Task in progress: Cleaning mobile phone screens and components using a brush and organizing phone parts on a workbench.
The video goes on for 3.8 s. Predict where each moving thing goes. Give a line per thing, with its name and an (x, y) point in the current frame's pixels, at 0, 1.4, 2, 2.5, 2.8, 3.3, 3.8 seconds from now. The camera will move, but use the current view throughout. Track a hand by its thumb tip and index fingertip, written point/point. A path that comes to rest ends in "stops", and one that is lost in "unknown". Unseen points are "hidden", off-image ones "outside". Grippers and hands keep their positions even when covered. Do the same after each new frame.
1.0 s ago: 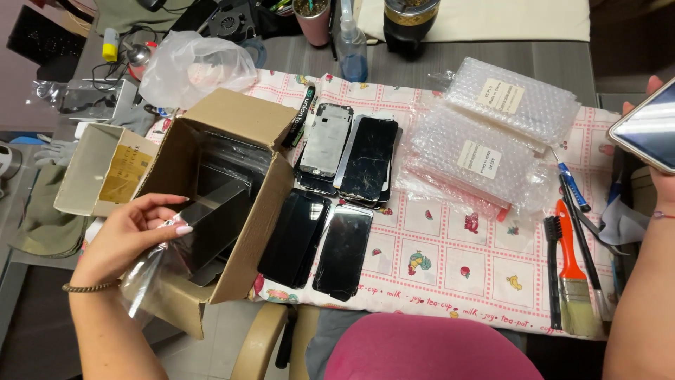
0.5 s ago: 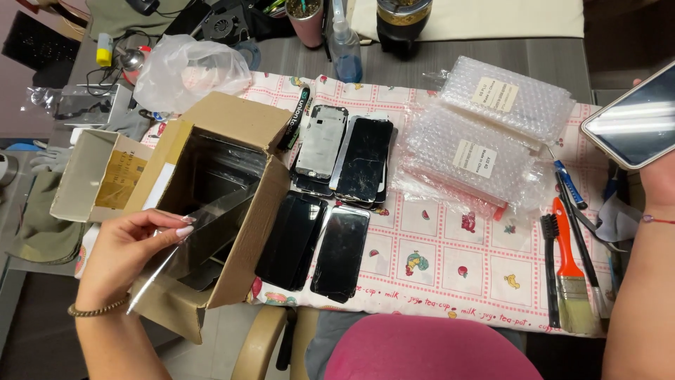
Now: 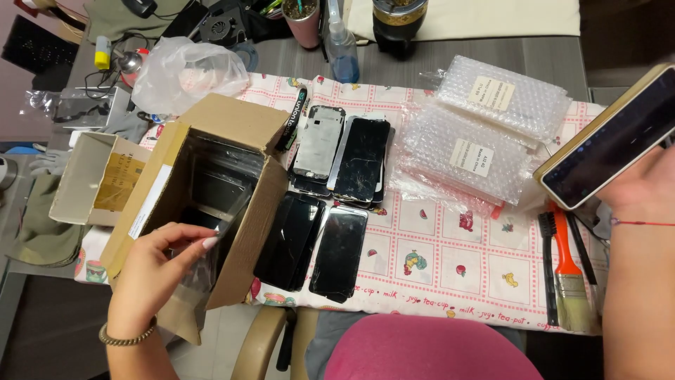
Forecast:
smartphone in beige case: (612, 137) (585, 139) (609, 132) (618, 129) (657, 122) (655, 108) (632, 116)
clear plastic sleeve: (209, 248) (198, 219) (208, 200) (224, 183) (228, 187) (195, 159) (351, 181)
dark reddish phone screen: hidden hidden hidden hidden (231, 194) (193, 203) (372, 243)
left hand: (210, 243)/(213, 238) (202, 235)/(159, 185) (193, 203)/(169, 193) (262, 210)/(181, 191) (236, 204)/(179, 189) (161, 208)/(101, 213) (347, 224)/(316, 194)
right hand: outside (651, 123)/(599, 104) (674, 119)/(630, 91) outside/(642, 92) outside/(635, 86) outside/(644, 83) (673, 113)/(610, 95)

